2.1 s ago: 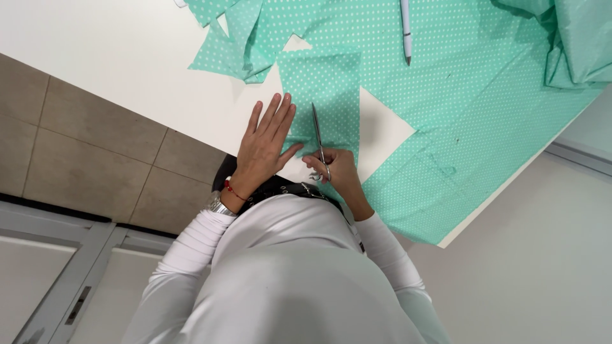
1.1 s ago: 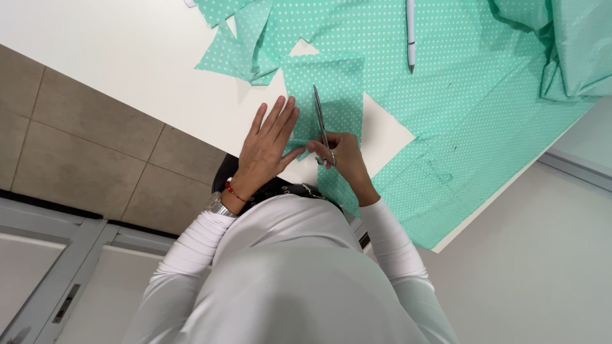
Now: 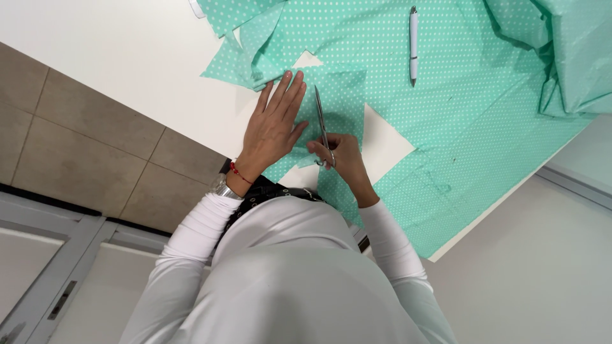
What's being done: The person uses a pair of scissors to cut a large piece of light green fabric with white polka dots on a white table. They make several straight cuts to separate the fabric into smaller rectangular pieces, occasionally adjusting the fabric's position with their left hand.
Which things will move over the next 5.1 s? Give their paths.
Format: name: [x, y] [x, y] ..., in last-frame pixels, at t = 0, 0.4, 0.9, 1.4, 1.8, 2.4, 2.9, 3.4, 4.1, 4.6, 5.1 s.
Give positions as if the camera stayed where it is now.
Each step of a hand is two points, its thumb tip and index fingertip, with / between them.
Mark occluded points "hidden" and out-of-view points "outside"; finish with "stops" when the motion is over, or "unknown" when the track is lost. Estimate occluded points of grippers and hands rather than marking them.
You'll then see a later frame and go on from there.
metal scissors: [323, 132] [323, 127] [321, 117] [320, 111] [340, 118] [353, 205] [373, 235] [354, 227] [353, 227] [351, 222] [349, 219]
short green polka-dot fabric strip: [300, 119] [300, 119] [300, 119] [296, 127] [283, 128] [220, 65] stops
long green polka-dot fabric strip: [345, 121] [345, 121] [345, 121] [345, 121] [345, 121] [339, 137] [336, 169] [338, 175] [339, 179] [337, 175] [334, 169]
left hand: [308, 119]/[306, 83] [308, 120]/[305, 82] [309, 122]/[304, 83] [312, 122]/[313, 93] [284, 106]/[292, 100] [335, 143]/[344, 114] [322, 204]/[314, 207] [342, 215]/[339, 216] [343, 216]/[340, 220] [341, 216]/[337, 218] [340, 213]/[337, 214]
right hand: [305, 142]/[313, 152] [302, 136]/[312, 146] [300, 128]/[311, 139] [300, 124]/[310, 133] [321, 134]/[330, 139] [343, 212]/[344, 204] [359, 246]/[362, 244] [345, 241]/[346, 239] [342, 240]/[346, 240] [340, 234]/[344, 234] [337, 230]/[342, 232]

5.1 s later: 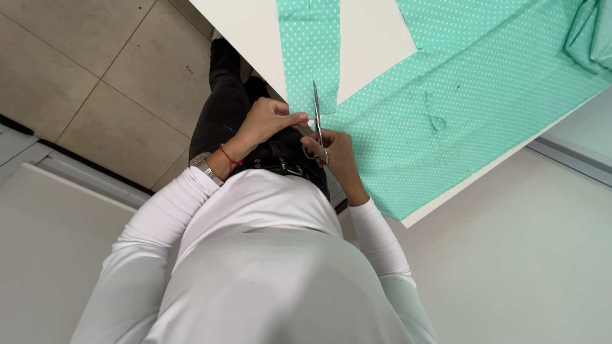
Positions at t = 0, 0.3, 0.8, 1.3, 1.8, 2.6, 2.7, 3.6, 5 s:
metal scissors: [318, 127] [318, 122] [318, 112] [319, 102] [317, 92] [317, 80] [316, 75] [316, 62] [310, 30]
long green polka-dot fabric strip: [311, 53] [311, 52] [312, 47] [315, 43] [317, 40] [319, 33] [317, 31] [314, 6] [314, 6]
left hand: [309, 117]/[304, 122] [306, 119]/[300, 124] [302, 121]/[297, 123] [302, 121]/[300, 119] [303, 122]/[299, 120] [300, 124]/[300, 122] [299, 124]/[299, 122] [281, 66]/[289, 44] [280, 67]/[288, 41]
right hand: [300, 138]/[307, 145] [300, 133]/[306, 142] [300, 124]/[306, 136] [298, 113]/[308, 130] [296, 105]/[304, 121] [297, 93]/[306, 108] [296, 89]/[306, 105] [296, 75]/[301, 92] [282, 46]/[295, 66]

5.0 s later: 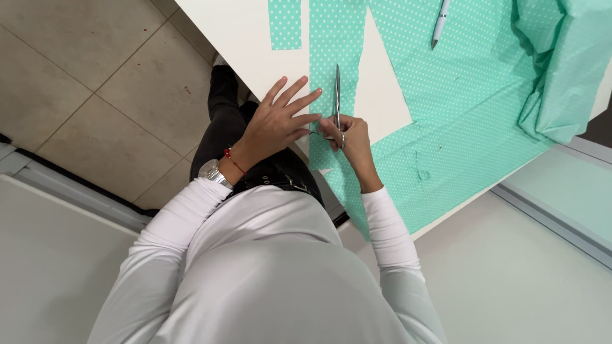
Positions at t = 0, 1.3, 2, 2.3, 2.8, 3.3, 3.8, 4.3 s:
metal scissors: [338, 110] [338, 101] [338, 88] [338, 82] [340, 80] [338, 73] [337, 64] [337, 53]
left hand: [309, 132]/[320, 117] [316, 96]/[324, 60] [316, 97]/[321, 58] [317, 94]/[323, 59] [322, 70]/[327, 31] [323, 67]/[323, 15] stops
right hand: [315, 120]/[323, 134] [321, 110]/[323, 124] [319, 98]/[323, 113] [316, 93]/[323, 109] [320, 91]/[325, 108] [319, 84]/[326, 101] [318, 75]/[323, 92] [317, 65]/[322, 83]

